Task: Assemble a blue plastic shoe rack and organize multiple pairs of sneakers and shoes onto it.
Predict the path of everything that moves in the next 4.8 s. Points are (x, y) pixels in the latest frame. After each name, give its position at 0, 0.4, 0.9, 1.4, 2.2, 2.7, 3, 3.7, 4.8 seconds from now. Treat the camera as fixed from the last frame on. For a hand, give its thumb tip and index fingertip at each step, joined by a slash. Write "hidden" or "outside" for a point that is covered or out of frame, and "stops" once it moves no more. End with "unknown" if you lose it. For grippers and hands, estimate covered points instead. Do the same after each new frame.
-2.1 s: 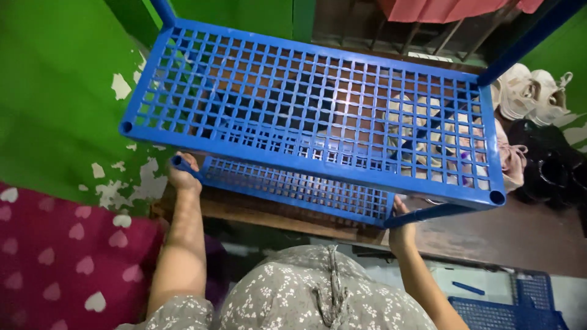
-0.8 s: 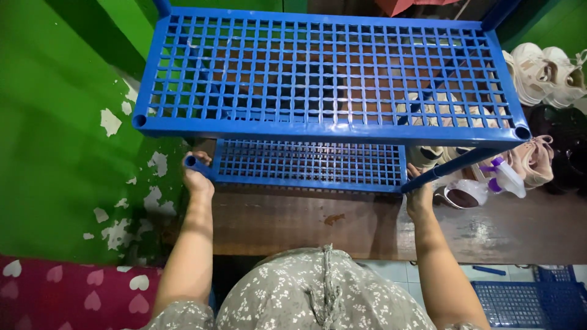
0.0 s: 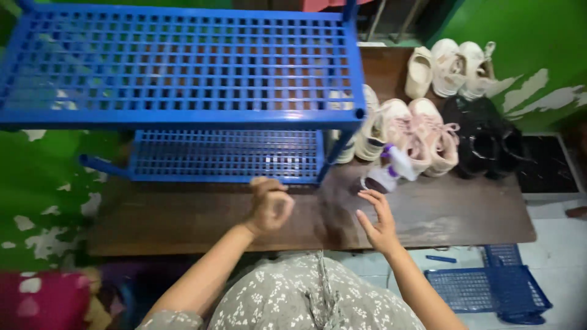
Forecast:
chunky white sneaker with navy heel: (341, 142) (341, 142) (344, 116) (348, 113) (502, 15) (325, 33) (303, 30) (306, 33) (289, 41)
chunky white sneaker with navy heel: (369, 124) (369, 124) (375, 114) (374, 110) (565, 27) (397, 35) (372, 33) (373, 42) (357, 42)
left hand: (289, 200)/(283, 196) (376, 161)/(373, 136) (354, 143)/(352, 133) (356, 136)/(360, 125) (462, 117)/(516, 79) (308, 122)/(361, 66) (289, 102)/(329, 46) (298, 95)/(337, 34) (368, 114)/(389, 63)
right hand: (360, 210)/(363, 193) (433, 153)/(438, 136) (388, 146)/(381, 132) (386, 143)/(388, 130) (513, 134)/(532, 112) (399, 134)/(407, 105) (382, 114)/(376, 81) (384, 110)/(381, 67) (405, 106)/(435, 47)

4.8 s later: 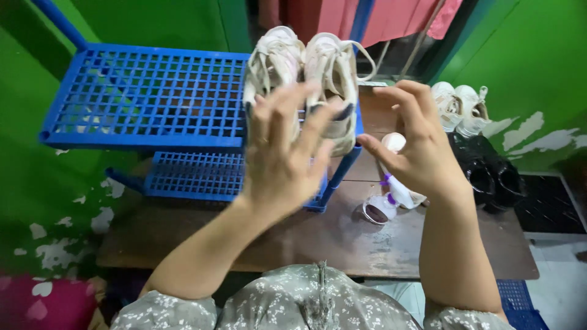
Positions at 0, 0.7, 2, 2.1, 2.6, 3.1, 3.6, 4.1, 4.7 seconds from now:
pink and white sneaker: (401, 163) (401, 163) (448, 170) (434, 195) (254, 298) (265, 183) (277, 175) (277, 174) (272, 166)
pink and white sneaker: (399, 165) (399, 165) (485, 144) (483, 168) (336, 261) (307, 177) (313, 178) (309, 177) (303, 167)
left hand: (327, 144)/(334, 102) (419, 219)/(420, 189) (433, 201)/(453, 179) (411, 226)/(433, 203) (239, 312)/(260, 289) (258, 212)/(266, 203) (268, 201)/(279, 190) (278, 201)/(284, 188) (394, 208)/(414, 183)
right hand: (363, 140)/(380, 92) (429, 199)/(439, 176) (511, 218)/(529, 197) (523, 249)/(537, 219) (351, 323)/(356, 285) (293, 220)/(296, 206) (304, 210)/(304, 196) (304, 210)/(303, 192) (429, 192)/(436, 182)

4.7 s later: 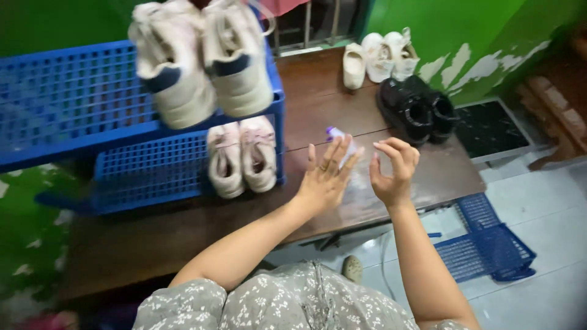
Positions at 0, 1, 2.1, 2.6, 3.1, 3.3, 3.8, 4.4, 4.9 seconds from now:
glossy black shoe: (404, 112) (394, 118) (261, 230) (142, 260) (138, 197) (145, 194) (138, 203) (138, 203) (155, 179)
glossy black shoe: (433, 108) (425, 113) (331, 225) (200, 234) (180, 181) (180, 182) (180, 191) (181, 191) (188, 170)
left hand: (347, 179)/(357, 149) (398, 155)/(398, 139) (260, 318)/(263, 295) (167, 325)/(158, 302) (148, 231)/(143, 215) (148, 228)/(145, 212) (144, 234)/(141, 216) (146, 231)/(142, 212) (227, 222)/(203, 180)
right hand: (374, 155)/(377, 144) (432, 151)/(431, 129) (348, 280)/(339, 241) (212, 291)/(191, 261) (178, 216)/(169, 196) (174, 218)/(164, 197) (174, 222)/(163, 203) (178, 223)/(167, 201) (232, 210)/(229, 177)

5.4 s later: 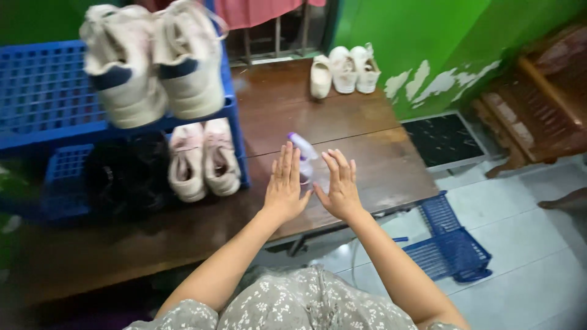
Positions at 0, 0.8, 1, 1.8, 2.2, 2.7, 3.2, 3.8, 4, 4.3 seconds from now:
white sneaker with beige trim: (342, 70) (342, 70) (342, 70) (352, 80) (357, 89) (272, 70) outside outside (4, 88) (19, 90)
white sneaker with beige trim: (365, 69) (365, 69) (365, 69) (375, 76) (379, 90) (326, 55) (89, 123) (37, 88) (45, 86) (52, 86)
left hand: (311, 192)/(295, 149) (375, 127)/(378, 93) (369, 112)/(359, 81) (354, 100)/(356, 91) (362, 109)/(368, 97) (305, 146)/(317, 118) (60, 282)/(55, 251) outside outside outside
right hand: (313, 185)/(324, 154) (374, 131)/(381, 102) (376, 112)/(382, 82) (373, 101)/(372, 87) (376, 117)/(376, 105) (337, 135)/(330, 115) (153, 224)/(105, 218) (53, 160)/(11, 140) (46, 150)/(7, 126) (48, 149)/(0, 125)

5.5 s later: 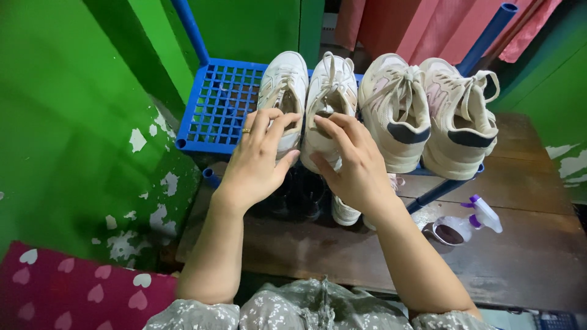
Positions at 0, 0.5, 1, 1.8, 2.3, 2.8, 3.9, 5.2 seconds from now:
white sneaker with beige trim: (282, 101) (238, 112) stops
white sneaker with beige trim: (329, 108) (285, 109) stops
small cream flat shoe: (485, 126) (485, 126) (485, 126) (485, 126) (485, 126) (475, 128) (437, 278) (228, 172)
left hand: (296, 156)/(297, 117) (304, 153)/(306, 109) (433, 242)/(460, 235) (507, 185)/(498, 143) (459, 164)/(469, 139) (455, 160)/(464, 147) (473, 302)/(436, 255) (213, 198)/(215, 187)
right hand: (314, 157)/(318, 119) (323, 162)/(326, 119) (485, 186)/(532, 181) (501, 186)/(525, 159) (478, 166)/(491, 141) (473, 163)/(475, 148) (463, 291)/(449, 258) (228, 196)/(219, 188)

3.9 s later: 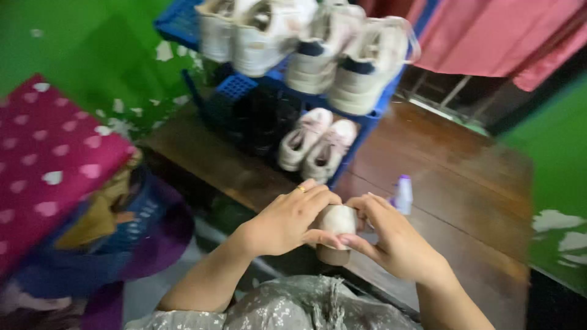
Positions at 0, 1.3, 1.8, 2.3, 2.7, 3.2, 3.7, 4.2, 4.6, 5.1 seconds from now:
small cream flat shoe: (336, 229) (235, 95) (228, 93) (248, 94) (248, 94) (248, 94) hidden hidden hidden hidden
spray bottle with purple nozzle: (412, 219) (412, 219) (412, 219) (412, 219) (412, 219) (434, 208) (504, 192) (524, 178) (538, 173) (528, 172)
left hand: (341, 247)/(339, 203) (211, 109)/(216, 99) (219, 113)/(227, 91) (305, 183)/(318, 171) (392, 225)/(397, 195) (423, 217)/(430, 197) (499, 202)/(500, 179) (519, 184)/(516, 170) (530, 181)/(526, 155) (409, 141)/(394, 117)
right hand: (345, 242)/(349, 210) (223, 112)/(218, 101) (226, 126)/(227, 99) (344, 216)/(368, 209) (407, 231)/(437, 221) (435, 216)/(452, 201) (504, 209)/(521, 198) (515, 192)/(532, 178) (528, 186)/(551, 179) (424, 159)/(435, 140)

